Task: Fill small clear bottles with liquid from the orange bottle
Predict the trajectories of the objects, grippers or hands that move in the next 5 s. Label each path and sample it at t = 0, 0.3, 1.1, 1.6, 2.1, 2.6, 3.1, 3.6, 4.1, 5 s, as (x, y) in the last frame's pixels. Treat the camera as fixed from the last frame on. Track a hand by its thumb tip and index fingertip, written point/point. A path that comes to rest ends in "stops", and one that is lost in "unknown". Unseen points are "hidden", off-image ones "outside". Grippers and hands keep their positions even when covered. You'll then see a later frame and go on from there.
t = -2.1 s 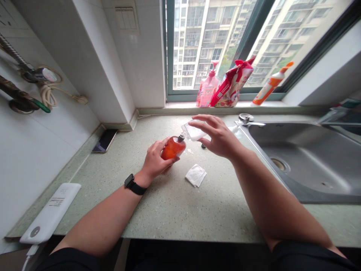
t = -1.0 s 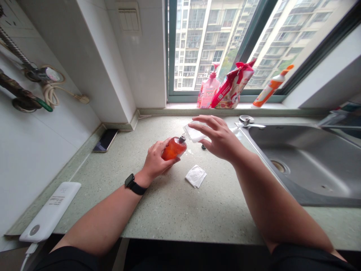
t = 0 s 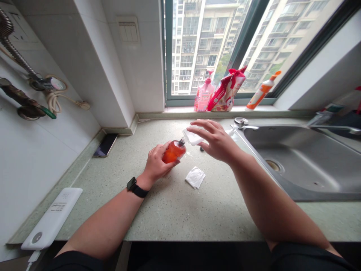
small clear square bottle: (193, 136) (194, 136) (193, 135) (192, 136) (191, 135) (190, 135) (188, 135) (187, 136) (187, 136) (184, 136)
right hand: (199, 140)/(186, 131) (200, 141)/(185, 131) (199, 140)/(185, 131) (196, 140)/(184, 130) (195, 139)/(182, 131) (194, 138)/(179, 130) (194, 138)/(177, 131) (193, 138)/(176, 131) (192, 137)/(175, 132) (190, 135)/(173, 132)

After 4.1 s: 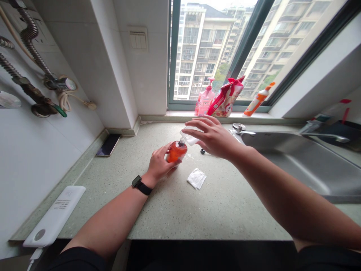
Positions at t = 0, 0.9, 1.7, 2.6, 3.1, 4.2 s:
small clear square bottle: (191, 138) (188, 138) (186, 137) (183, 136) stops
right hand: (195, 139)/(180, 134) (194, 137)/(178, 134) (192, 135)/(175, 134) (189, 134)/(171, 134) (185, 133)/(172, 134) (190, 134)/(173, 132)

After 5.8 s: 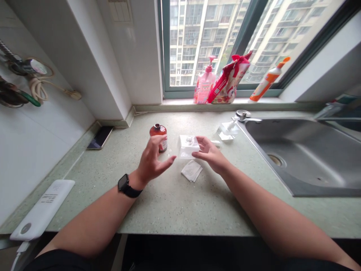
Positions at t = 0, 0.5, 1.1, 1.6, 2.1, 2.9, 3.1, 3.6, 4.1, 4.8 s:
small clear square bottle: (188, 146) (182, 153) (181, 153) (181, 155) (178, 157) (190, 170) (189, 175) (184, 156) stops
white pump head with tube: (217, 142) (217, 142) (218, 143) (205, 141) (202, 145) (192, 153) (193, 156) (187, 148) (188, 149) (185, 146)
left hand: (174, 157)/(167, 137) (182, 163)/(174, 148) (181, 161)/(173, 148) (184, 165)/(176, 148) (185, 168)/(178, 147) (186, 172)/(185, 155) (186, 172)/(188, 159) (182, 163)/(178, 146) (184, 166)/(178, 146) (182, 163)/(176, 143)
right hand: (191, 154)/(193, 141) (193, 158)/(192, 138) (214, 146)/(214, 143) (206, 144)/(203, 140) (199, 152)/(199, 140) (195, 161)/(188, 145) (197, 163)/(187, 147) (201, 151)/(197, 137) (201, 154)/(195, 140) (199, 148)/(197, 136)

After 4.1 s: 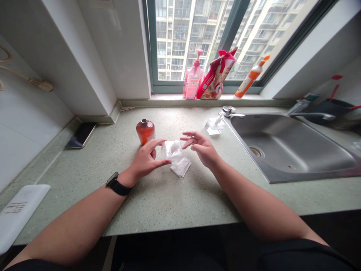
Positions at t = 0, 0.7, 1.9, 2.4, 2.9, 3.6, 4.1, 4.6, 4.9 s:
orange bottle: (146, 132) (146, 132) (146, 132) (146, 132) (146, 132) (144, 135) (128, 129) (125, 128) (125, 127)
small clear square bottle: (173, 152) (171, 150) (131, 124) (114, 131) stops
white pump head with tube: (175, 145) (173, 141) (118, 108) (112, 120) (108, 123) stops
folded white tissue: (181, 166) (181, 166) (181, 166) (179, 168) (182, 142) (171, 139) (147, 155) (165, 135) (144, 147)
left hand: (172, 161)/(167, 142) (171, 158)/(165, 139) (127, 131)/(117, 114) (112, 130)/(105, 122) unknown
right hand: (190, 149)/(183, 136) (187, 143)/(185, 131) (187, 140)/(184, 135) (179, 159)/(173, 157) (187, 140)/(186, 141) (174, 141)/(173, 145) (153, 156)/(151, 161) (170, 136)/(168, 140) (149, 147)/(148, 152)

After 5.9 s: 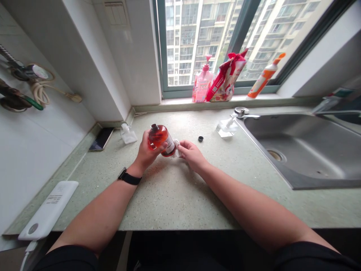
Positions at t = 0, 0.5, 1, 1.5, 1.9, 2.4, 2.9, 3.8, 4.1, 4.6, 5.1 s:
folded white tissue: (177, 149) (180, 166) (185, 179) stops
small clear square bottle: (226, 129) (226, 129) (226, 129) (227, 128) (212, 124) (177, 152) (176, 150) (177, 153) (177, 154) (176, 151) (172, 153)
white pump head with tube: (233, 118) (233, 118) (233, 118) (234, 117) (223, 110) (178, 137) (178, 139) (183, 145) (183, 144) (183, 140) (183, 140)
left hand: (168, 145)/(157, 133) (163, 142)/(152, 129) (164, 142)/(152, 131) (160, 140)/(150, 128) (162, 149)/(161, 141) (179, 157)/(171, 138) (180, 160)/(172, 144) stops
right hand: (174, 145)/(177, 147) (178, 164)/(178, 161) (198, 135)/(197, 137) (221, 128)/(238, 120) (212, 125)/(222, 115) (180, 156)/(179, 137) (179, 159)/(177, 141) (182, 152)/(180, 143) (181, 154)/(176, 147) (183, 150)/(182, 144) (183, 149)/(183, 142)

